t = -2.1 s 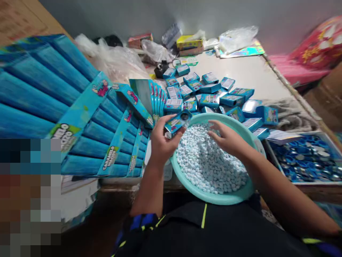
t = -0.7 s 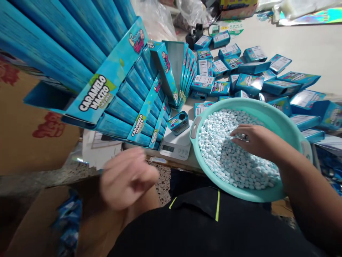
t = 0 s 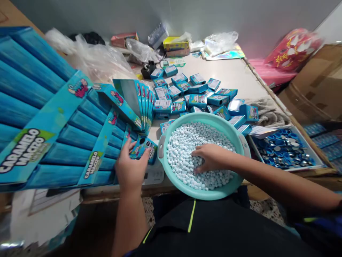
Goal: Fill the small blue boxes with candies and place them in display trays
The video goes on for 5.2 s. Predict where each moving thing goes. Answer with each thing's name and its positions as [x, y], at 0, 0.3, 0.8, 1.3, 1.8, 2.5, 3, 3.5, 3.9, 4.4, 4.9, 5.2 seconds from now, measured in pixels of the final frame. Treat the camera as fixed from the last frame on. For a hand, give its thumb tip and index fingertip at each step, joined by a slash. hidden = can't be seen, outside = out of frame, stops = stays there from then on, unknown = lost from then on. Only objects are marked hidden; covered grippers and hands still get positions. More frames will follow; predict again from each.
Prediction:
small blue candy box: [143, 149] [168, 138] [199, 144] [198, 144] [200, 142] [195, 141] [199, 144] [151, 146] [138, 158] [141, 158] stops
handful of pale blue candies: hidden hidden [224, 127] [212, 134] [214, 136] [213, 137] hidden hidden hidden hidden hidden hidden
left hand: [150, 149]/[133, 136] [175, 144]/[155, 128] [203, 151]/[203, 137] [204, 151]/[202, 138] [206, 148]/[202, 135] [201, 147]/[197, 134] [207, 150]/[202, 136] [161, 149]/[147, 140] [145, 157]/[133, 154] [136, 197]/[127, 210] [140, 192]/[134, 211] [124, 186]/[125, 202]
right hand: [196, 172]/[192, 160] [199, 158]/[196, 156] [222, 116]/[222, 116] [214, 122]/[215, 123] [213, 124]/[210, 126] [203, 134]/[200, 135] [208, 133]/[203, 130] [205, 135]/[203, 136] [199, 146]/[198, 148] [200, 161]/[197, 156] [203, 161]/[203, 163] [204, 160]/[204, 162]

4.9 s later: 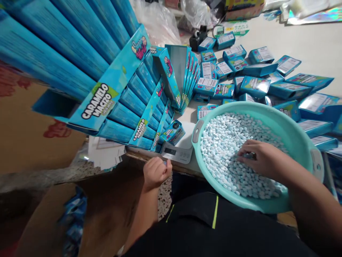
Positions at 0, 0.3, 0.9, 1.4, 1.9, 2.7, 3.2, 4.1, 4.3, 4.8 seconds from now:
small blue candy box: [173, 133] [173, 133] [178, 132] [191, 118] [201, 128] [178, 132] stops
left hand: [167, 161]/[160, 175] [159, 153]/[158, 168] [182, 135]/[177, 123] [193, 134]/[211, 125] [193, 134]/[207, 124] [168, 162]/[173, 164] [128, 156]/[127, 157] [133, 154]/[131, 153] stops
right hand: [238, 157]/[236, 159] [240, 156]/[238, 159] [238, 148]/[235, 146] [239, 147]/[235, 146] [242, 150]/[234, 148] [234, 159]/[230, 150] [237, 158]/[235, 159] [219, 136]/[217, 137] [189, 127]/[187, 127] [184, 128]/[177, 125]

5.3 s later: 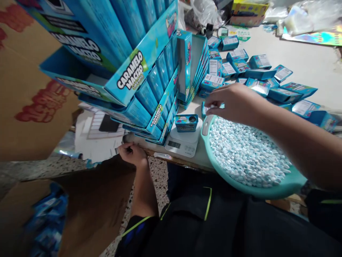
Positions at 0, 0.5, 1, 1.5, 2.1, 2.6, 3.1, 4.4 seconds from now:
left hand: [131, 147]/[132, 146] [132, 147]/[131, 146] [131, 147]/[132, 146] [131, 147]/[131, 146] [131, 147]/[132, 146] [131, 148]/[132, 147] [132, 147]/[131, 147] [132, 97]/outside
right hand: [207, 111]/[205, 111] [224, 130]/[226, 130] [193, 117]/[194, 120] [204, 114]/[198, 119] [187, 118]/[182, 122] [208, 119]/[203, 122] [232, 127]/[228, 129] unknown

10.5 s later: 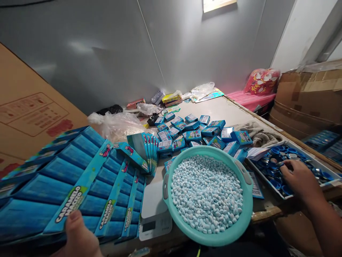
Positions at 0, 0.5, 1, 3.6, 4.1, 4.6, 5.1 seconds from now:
handful of blue caps: hidden [289, 165] [232, 161] [206, 191] [164, 186] [64, 174] [149, 185]
round blue cap: hidden hidden hidden hidden hidden [20, 185] [61, 150]
right hand: [282, 164]/[282, 166] [285, 164]/[284, 164] [233, 168]/[227, 163] [197, 187]/[194, 192] [113, 165]/[132, 170] [18, 190]/[59, 171] [126, 187]/[141, 178]

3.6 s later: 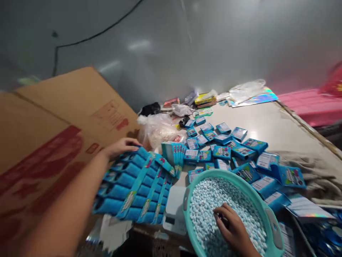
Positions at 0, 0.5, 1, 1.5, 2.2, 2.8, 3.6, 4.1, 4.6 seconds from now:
handful of blue caps: [224, 220] [187, 213] [130, 201] [177, 221] [206, 224] [182, 226] [183, 222] [184, 224] [171, 234]
round blue cap: hidden hidden [112, 196] [125, 161] hidden hidden hidden hidden hidden
round blue cap: hidden hidden hidden hidden hidden hidden [185, 218] [180, 225] [110, 182]
right hand: [215, 212]/[212, 214] [154, 191]/[165, 191] [112, 203]/[127, 191] [161, 214]/[171, 205] [187, 221]/[196, 215] [175, 214]/[181, 209] [178, 199]/[182, 210] [178, 203]/[183, 215] [164, 214]/[170, 221]

